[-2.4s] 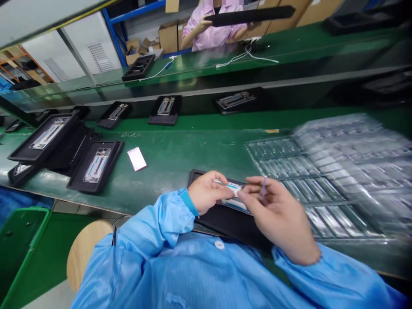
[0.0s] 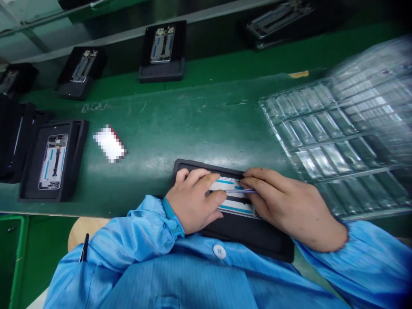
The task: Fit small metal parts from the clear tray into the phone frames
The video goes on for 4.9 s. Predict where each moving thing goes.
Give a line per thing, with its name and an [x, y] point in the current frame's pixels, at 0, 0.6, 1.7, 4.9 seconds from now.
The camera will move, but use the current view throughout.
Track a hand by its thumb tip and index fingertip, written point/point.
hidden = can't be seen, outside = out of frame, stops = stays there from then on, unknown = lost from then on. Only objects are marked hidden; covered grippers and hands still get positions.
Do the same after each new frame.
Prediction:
purple pry tool: [240, 191] [238, 196] [293, 193] hidden
black tray with phone frame: [233, 209] [234, 212] [238, 212] outside
left hand: [221, 211]/[221, 195] [221, 211]/[217, 197] [217, 210]/[213, 194] [175, 149]/[179, 150]
right hand: [250, 187]/[236, 180] [246, 191]/[233, 180] [255, 185]/[248, 186] unknown

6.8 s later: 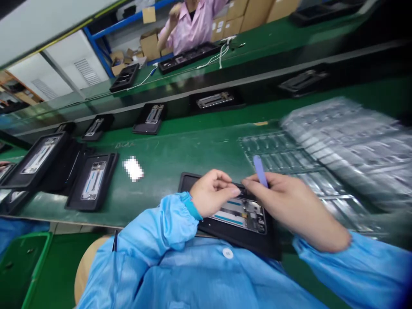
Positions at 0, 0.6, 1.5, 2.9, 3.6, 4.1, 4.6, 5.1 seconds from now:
purple pry tool: [260, 172] [253, 225] [240, 216] [238, 215] [253, 202] [274, 200] [284, 205] [255, 213]
small metal part: [238, 184] [230, 188] hidden hidden [234, 198] stops
left hand: [246, 191]/[227, 181] [244, 196]/[224, 182] [219, 202]/[224, 192] [218, 201]/[222, 190] [217, 200]/[221, 192] stops
right hand: [245, 177]/[242, 187] [247, 206]/[229, 196] [242, 204]/[234, 200] [242, 209]/[233, 198] [252, 202]/[243, 199] [248, 195]/[247, 199] [252, 197]/[250, 200] [239, 203]/[234, 203]

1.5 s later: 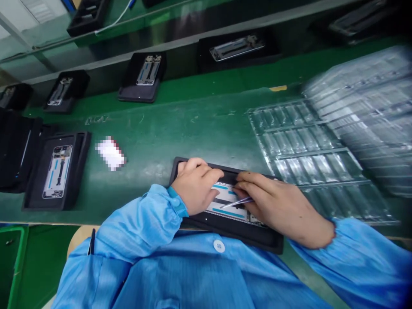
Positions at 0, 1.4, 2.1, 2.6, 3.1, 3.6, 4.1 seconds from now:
purple pry tool: [237, 203] [237, 205] [260, 194] [288, 191] [302, 199] [261, 206] [283, 198]
right hand: [242, 191]/[231, 186] [243, 198]/[233, 186] [260, 195]/[247, 189] [255, 185]/[251, 187] [259, 187]/[255, 190] [242, 194]/[235, 193] [247, 188]/[243, 190]

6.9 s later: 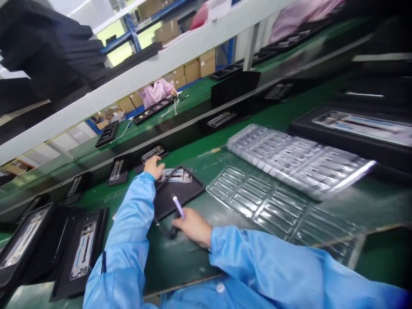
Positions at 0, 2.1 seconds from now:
purple pry tool: [178, 208] outside
black tray with phone frame: [152, 155] [172, 150]
black tray with phone frame: [177, 187] [199, 217]
clear plastic parts tray: [277, 210] [288, 221]
left hand: [161, 167]/[160, 162] [181, 205]/[178, 199]
right hand: [170, 221]/[176, 222] [371, 248]/[371, 243]

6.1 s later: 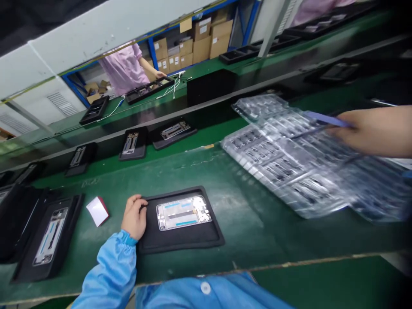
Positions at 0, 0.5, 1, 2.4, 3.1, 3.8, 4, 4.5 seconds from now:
purple pry tool: hidden [244, 172] [250, 171] [199, 161] [200, 160] [205, 228] [179, 264] [189, 274]
black tray with phone frame: [181, 219] [183, 216] [160, 218] [177, 224] [174, 226] stops
clear plastic parts tray: hidden [238, 199] [238, 201] [224, 207] stops
small metal part: hidden hidden hidden hidden [194, 173] [160, 217] [165, 230] [171, 234]
left hand: [142, 206]/[146, 204] [138, 207]/[145, 202] [121, 207]/[127, 203] [139, 213]/[146, 210] [189, 199]/[181, 192] [164, 225]/[163, 212] [169, 238]/[169, 224] [174, 244]/[175, 224]

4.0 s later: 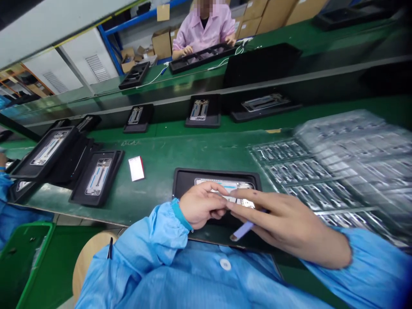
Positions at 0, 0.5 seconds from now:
purple pry tool: [242, 231] [256, 242]
left hand: [236, 205]/[224, 194] [241, 212]/[232, 196]

